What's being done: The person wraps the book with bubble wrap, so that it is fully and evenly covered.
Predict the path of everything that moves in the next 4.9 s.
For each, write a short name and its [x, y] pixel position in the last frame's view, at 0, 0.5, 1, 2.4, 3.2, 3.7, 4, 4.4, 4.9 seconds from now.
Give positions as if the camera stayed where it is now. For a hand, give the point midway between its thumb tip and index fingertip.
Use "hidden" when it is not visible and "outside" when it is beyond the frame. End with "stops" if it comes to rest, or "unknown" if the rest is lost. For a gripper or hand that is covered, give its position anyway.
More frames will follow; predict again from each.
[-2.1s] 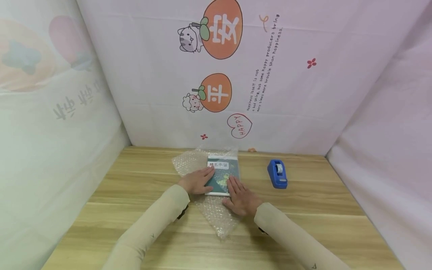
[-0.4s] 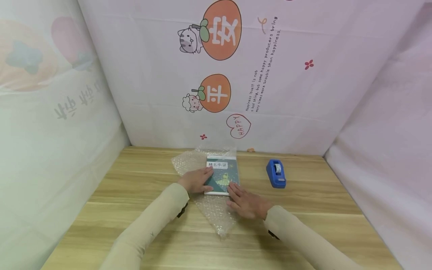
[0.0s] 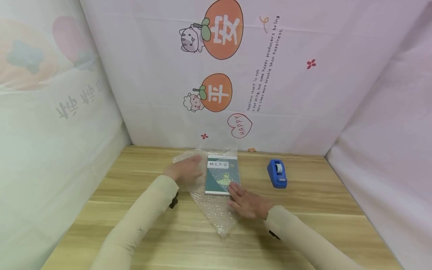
clear bubble wrap sheet: [211, 187] [210, 187] [210, 186] [215, 188] [219, 188] [221, 188] stops

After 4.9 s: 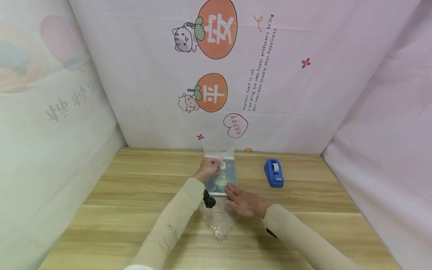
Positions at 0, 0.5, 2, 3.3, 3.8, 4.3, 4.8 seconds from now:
left hand: [224, 165] [226, 169] [227, 177] [219, 187] [219, 214] [223, 223] [222, 216]
right hand: [230, 195] [230, 195] [234, 172] [233, 174] unknown

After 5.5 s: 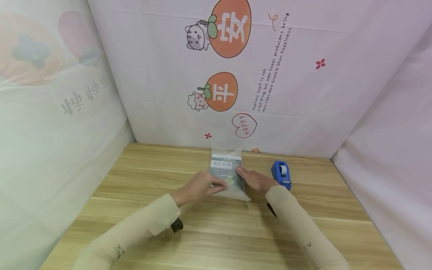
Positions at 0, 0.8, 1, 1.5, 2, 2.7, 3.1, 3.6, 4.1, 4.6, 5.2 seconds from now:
left hand: [231, 188] [232, 168] [232, 168] [231, 170] [231, 171] [231, 171] [230, 171] [230, 171] [228, 168] [229, 183] [231, 187]

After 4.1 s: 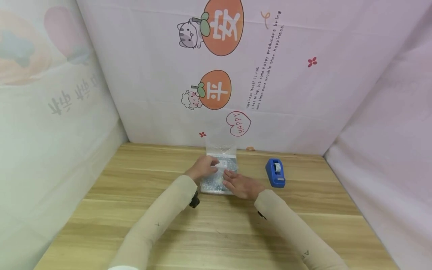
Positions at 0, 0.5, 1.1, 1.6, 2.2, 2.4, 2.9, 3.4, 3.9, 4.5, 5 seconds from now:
left hand: [223, 166] [224, 181] [226, 185] stops

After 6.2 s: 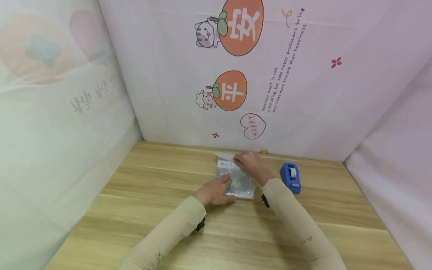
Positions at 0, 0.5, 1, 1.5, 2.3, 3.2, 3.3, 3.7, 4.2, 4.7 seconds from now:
right hand: [238, 161] [238, 170] [237, 175] [236, 177] [233, 183] [235, 182] [236, 180] [250, 171] [294, 172] [305, 182]

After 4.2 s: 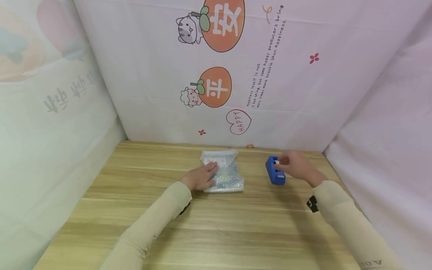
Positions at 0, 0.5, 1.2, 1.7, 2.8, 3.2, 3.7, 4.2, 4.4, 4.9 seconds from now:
strip of clear tape: hidden hidden [280, 173] [280, 172] [281, 175] [282, 176] [281, 178] [282, 180] [282, 181] [283, 188]
right hand: [279, 165] [289, 174] [286, 176] [287, 178] [287, 176] [286, 178] [287, 182] [290, 183] [289, 184] [288, 189]

